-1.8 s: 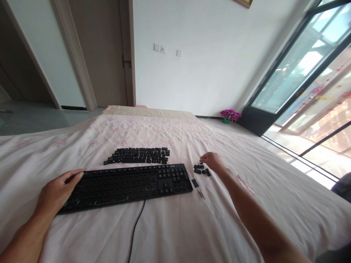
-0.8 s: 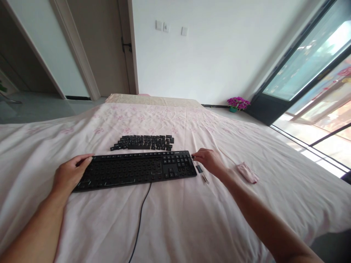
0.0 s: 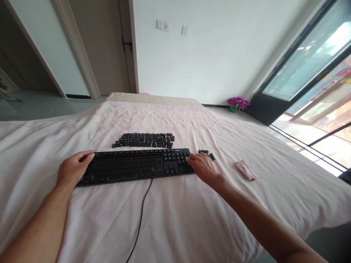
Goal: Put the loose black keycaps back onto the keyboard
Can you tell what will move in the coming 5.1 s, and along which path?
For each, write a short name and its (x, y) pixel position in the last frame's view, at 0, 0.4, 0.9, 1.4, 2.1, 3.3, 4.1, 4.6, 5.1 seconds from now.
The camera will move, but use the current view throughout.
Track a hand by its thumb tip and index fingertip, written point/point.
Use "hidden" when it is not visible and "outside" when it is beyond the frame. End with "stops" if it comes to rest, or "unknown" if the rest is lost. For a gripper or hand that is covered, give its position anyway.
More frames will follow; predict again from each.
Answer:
small black keycap: (200, 151) (200, 151) (200, 151) (200, 151) (200, 151) (198, 149) (180, 161) stops
right hand: (191, 163)/(189, 164) (191, 163)/(189, 164) (190, 162)/(190, 164) (191, 162)/(190, 165) (196, 162)/(190, 162) (198, 149)/(197, 149) (181, 166)/(180, 166) (183, 168)/(178, 165) (197, 162)/(185, 155)

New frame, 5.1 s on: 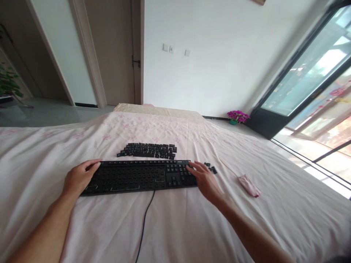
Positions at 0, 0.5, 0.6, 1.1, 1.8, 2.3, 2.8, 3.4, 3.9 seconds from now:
small black keycap: (206, 164) (206, 163) (206, 163) (206, 163) (187, 174) stops
right hand: (200, 174)/(187, 167) (207, 162)/(207, 165) (206, 163)/(207, 165) (206, 164)/(206, 164) (189, 177)/(189, 177) (189, 177)/(189, 180) (189, 178)/(188, 180) (197, 174)/(191, 173) (209, 164)/(210, 164)

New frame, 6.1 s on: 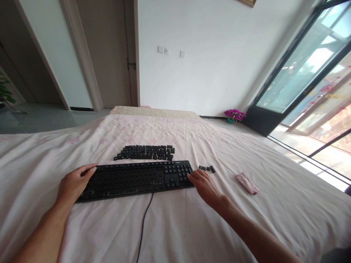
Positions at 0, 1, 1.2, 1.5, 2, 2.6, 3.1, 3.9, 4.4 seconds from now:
wide black keycap: (202, 168) (202, 167) (201, 168) (195, 172) (185, 180) stops
right hand: (192, 180)/(189, 179) (203, 167)/(202, 171) (204, 167)/(202, 169) (196, 173)/(194, 171) (187, 182)/(183, 183) (187, 185)/(184, 185) (188, 187)/(183, 184) (210, 167)/(207, 166) (210, 169)/(208, 168)

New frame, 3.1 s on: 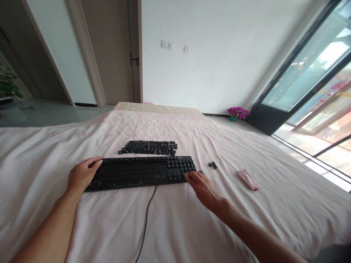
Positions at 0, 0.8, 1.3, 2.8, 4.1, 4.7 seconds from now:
small black keycap: (210, 164) (210, 164) (211, 164) (184, 172) (176, 171) (176, 173)
left hand: (100, 161)/(100, 159) (101, 162)/(100, 159) (101, 161)/(100, 159) (168, 171)/(168, 163) (172, 171)/(169, 168) (172, 174)/(169, 171)
right hand: (190, 181)/(186, 178) (212, 163)/(210, 162) (212, 165)/(210, 164) (185, 175)/(182, 172) (177, 174)/(173, 171) (176, 175)/(171, 173)

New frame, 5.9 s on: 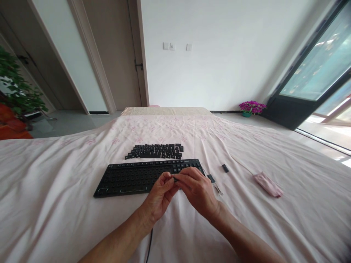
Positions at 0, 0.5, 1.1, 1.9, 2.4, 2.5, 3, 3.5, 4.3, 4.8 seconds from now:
small black keycap: (175, 180) (175, 180) (177, 177) (177, 184) (176, 186) (176, 186) (176, 186) (176, 188) (176, 184) (200, 175)
left hand: (173, 180)/(170, 176) (173, 181)/(169, 178) (176, 182)/(173, 175) (177, 185)/(179, 182) (176, 187)/(177, 184) (176, 186)/(177, 184) (178, 188)/(180, 184) (178, 189)/(181, 185) (175, 185)/(177, 181) (147, 167)/(148, 159)
right hand: (179, 181)/(173, 176) (179, 181)/(173, 176) (179, 179)/(177, 177) (180, 186)/(177, 190) (180, 189)/(177, 192) (180, 189)/(178, 191) (179, 190)/(177, 192) (177, 192)/(177, 193) (181, 185)/(179, 187) (200, 179)/(199, 177)

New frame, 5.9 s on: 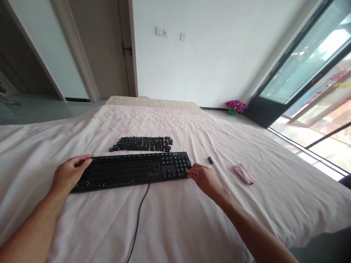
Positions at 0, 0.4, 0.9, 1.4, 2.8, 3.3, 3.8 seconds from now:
right hand: (190, 173)/(186, 174) (191, 174)/(187, 176) (191, 174)/(186, 173) (192, 174)/(187, 172) (197, 180)/(187, 172) (197, 180)/(188, 171) (193, 176)/(187, 174)

